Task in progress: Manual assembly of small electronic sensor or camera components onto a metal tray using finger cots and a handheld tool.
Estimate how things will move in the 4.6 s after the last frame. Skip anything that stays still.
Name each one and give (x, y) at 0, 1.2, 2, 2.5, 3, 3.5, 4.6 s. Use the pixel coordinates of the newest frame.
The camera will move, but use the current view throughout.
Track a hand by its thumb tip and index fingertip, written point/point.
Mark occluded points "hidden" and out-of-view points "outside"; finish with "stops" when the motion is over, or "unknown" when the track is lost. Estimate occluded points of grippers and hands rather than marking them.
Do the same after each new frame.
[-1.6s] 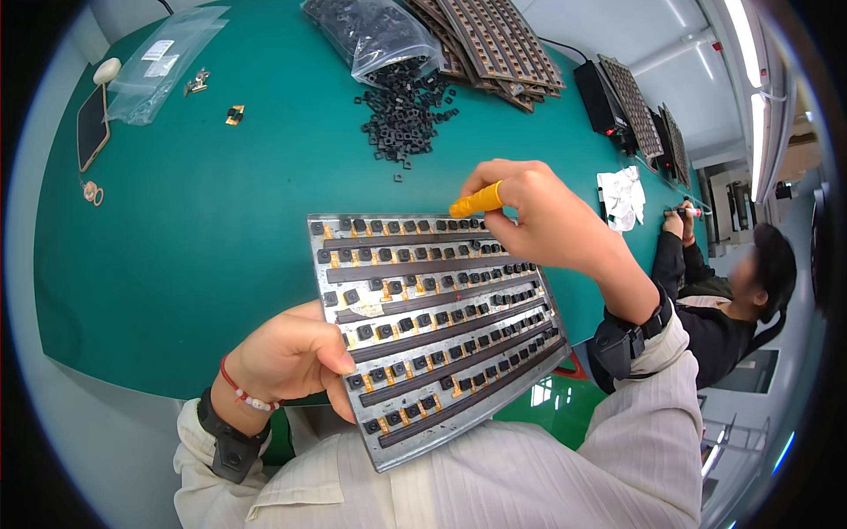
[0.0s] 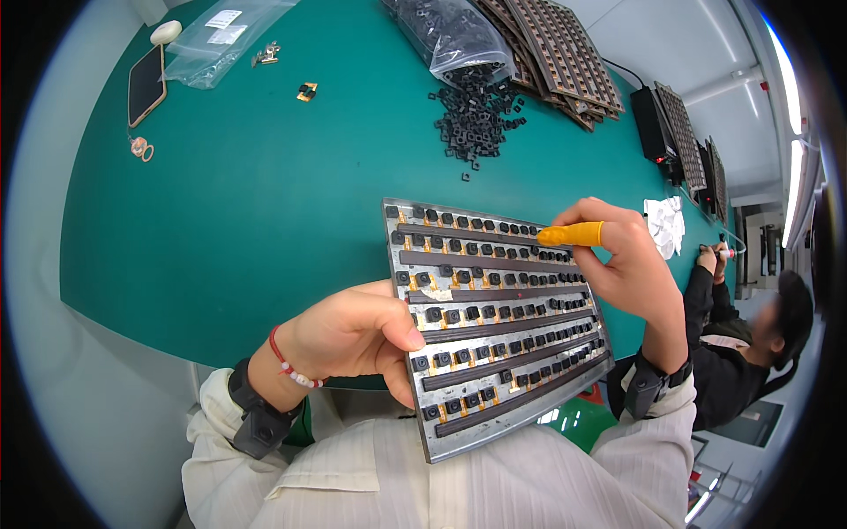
metal tray with rows of black components: (496, 308) (487, 325) (498, 309) (492, 308) (492, 302) stops
left hand: (407, 326)/(464, 321) (412, 332)/(463, 342) (413, 337)/(467, 318) (392, 332)/(444, 296) (356, 320)/(430, 273) (332, 299)/(413, 255) (338, 307)/(417, 261)
right hand: (581, 251)/(553, 237) (445, 255)/(425, 251) (553, 234)/(528, 226) (592, 264)/(572, 249) (605, 276)/(592, 260) (586, 284)/(589, 257) (590, 272)/(589, 240)

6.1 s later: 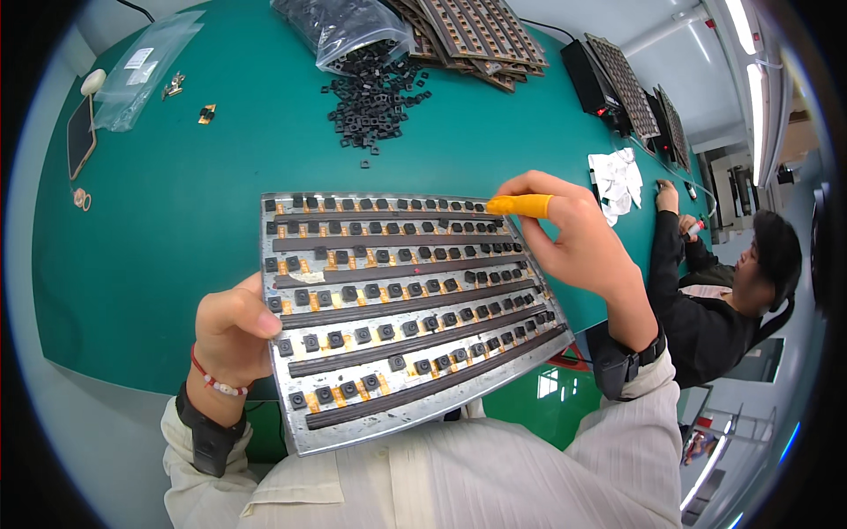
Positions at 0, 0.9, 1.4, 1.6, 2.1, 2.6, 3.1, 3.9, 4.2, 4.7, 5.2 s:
left hand: (254, 322)/(333, 261) (242, 310)/(322, 255) (248, 315)/(328, 257) (255, 315)/(332, 254) (252, 302)/(321, 251) (252, 320)/(333, 264) (263, 330)/(335, 270) (285, 360)/(340, 271) (290, 360)/(343, 268) (262, 346)/(334, 268) (264, 338)/(330, 257)
right hand: (526, 223)/(503, 208) (529, 281)/(518, 243) (521, 267)/(503, 238) (524, 260)/(502, 238) (525, 260)/(498, 235) (540, 260)/(533, 220) (523, 262)/(490, 252) (499, 275)/(484, 274) (503, 274)/(489, 271) (535, 252)/(512, 241) (512, 258)/(492, 251)

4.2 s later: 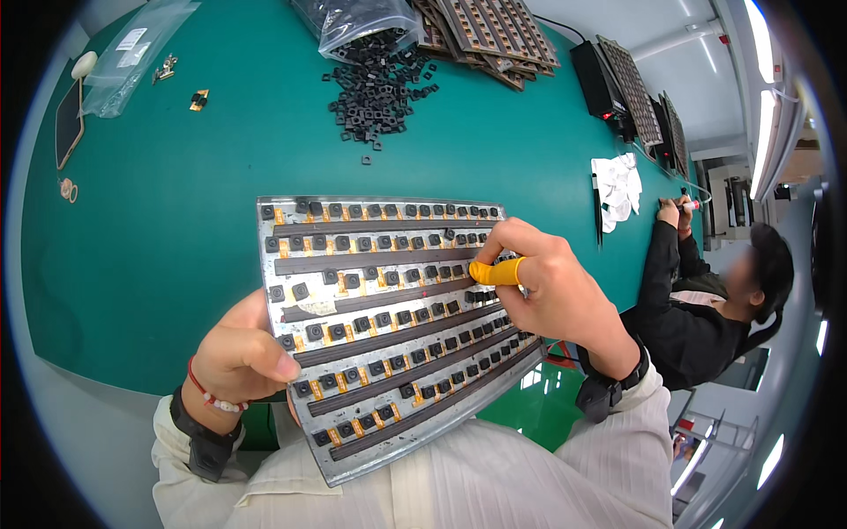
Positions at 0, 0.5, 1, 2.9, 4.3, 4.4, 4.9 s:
left hand: (287, 372)/(340, 271) (257, 357)/(331, 272) (259, 349)/(327, 260) (300, 355)/(375, 285) (292, 328)/(366, 287) (293, 327)/(373, 288) (274, 325)/(365, 279)
right hand: (504, 281)/(489, 278) (537, 261)/(514, 249) (513, 264)/(493, 257) (502, 280)/(453, 264) (414, 313)/(345, 317) (430, 304)/(361, 301) (484, 425)/(491, 343)

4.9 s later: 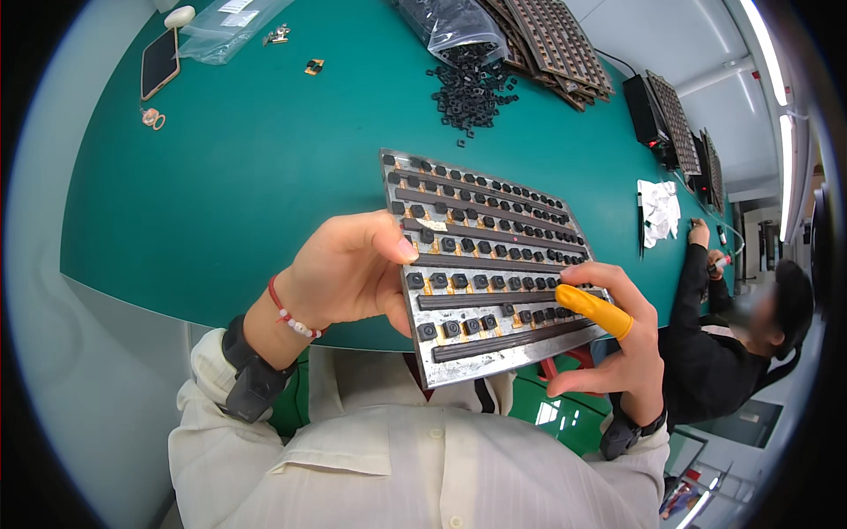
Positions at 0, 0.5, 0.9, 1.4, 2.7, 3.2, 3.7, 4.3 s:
left hand: (377, 248)/(461, 226) (381, 214)/(455, 222) (368, 249)/(437, 226) (382, 257)/(451, 226) (342, 246)/(422, 217) (334, 239)/(415, 215) (352, 253)/(429, 219) (350, 247)/(431, 215)
right hand: (541, 384)/(557, 299) (553, 336)/(565, 286) (547, 337)/(562, 282) (552, 293)/(527, 262) (600, 277)/(591, 254) (525, 370)/(543, 265) (519, 356)/(507, 259) (522, 350)/(524, 256)

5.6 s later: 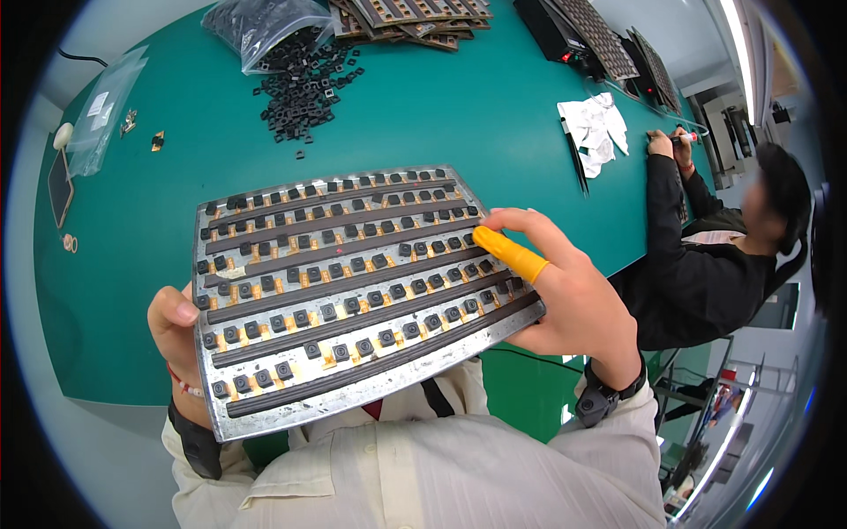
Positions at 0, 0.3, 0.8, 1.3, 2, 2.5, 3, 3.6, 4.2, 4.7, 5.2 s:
right hand: (500, 317)/(485, 239) (506, 321)/(467, 249) (502, 327)/(470, 249) (509, 323)/(475, 239) (520, 308)/(513, 233) (517, 294)/(502, 248) (517, 306)/(503, 252) (525, 309)/(491, 265) (521, 306)/(499, 253) (515, 316)/(474, 268) (518, 309)/(502, 254)

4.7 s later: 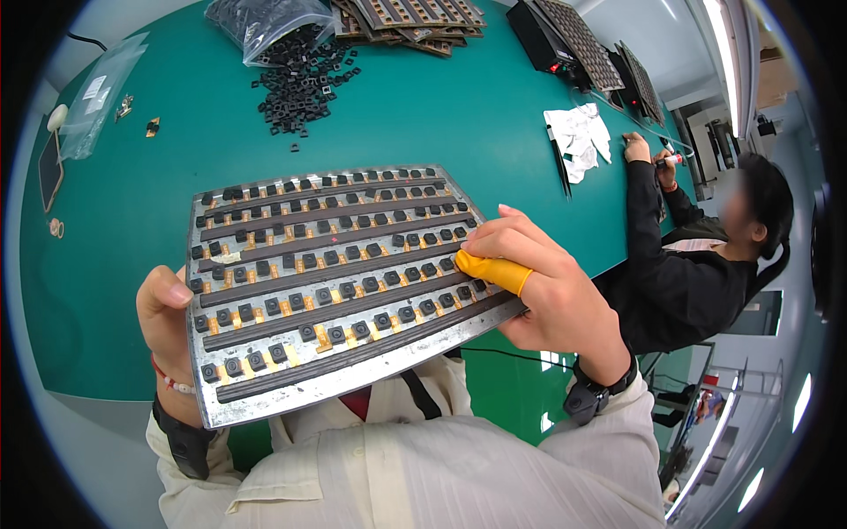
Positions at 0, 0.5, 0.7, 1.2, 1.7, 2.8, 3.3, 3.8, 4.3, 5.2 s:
metal tray with rows of black components: (347, 271) (347, 272) (347, 273) (349, 272) (348, 273) (323, 270) (325, 276) (331, 281) (334, 285) (319, 281)
left hand: (181, 293)/(247, 241) (188, 298)/(248, 247) (184, 293)/(243, 243) (180, 290)/(247, 240) (184, 294)/(245, 242) (217, 281)/(276, 238) (207, 284)/(267, 237) (202, 292)/(265, 243) (205, 301)/(268, 250) (215, 289)/(289, 244)
right hand: (501, 310)/(463, 261) (504, 304)/(490, 249) (505, 299)/(495, 247) (512, 302)/(486, 259) (509, 304)/(486, 254) (444, 331)/(391, 284) (434, 333)/(396, 279) (462, 331)/(414, 280) (458, 334)/(421, 274) (406, 362)/(337, 305)

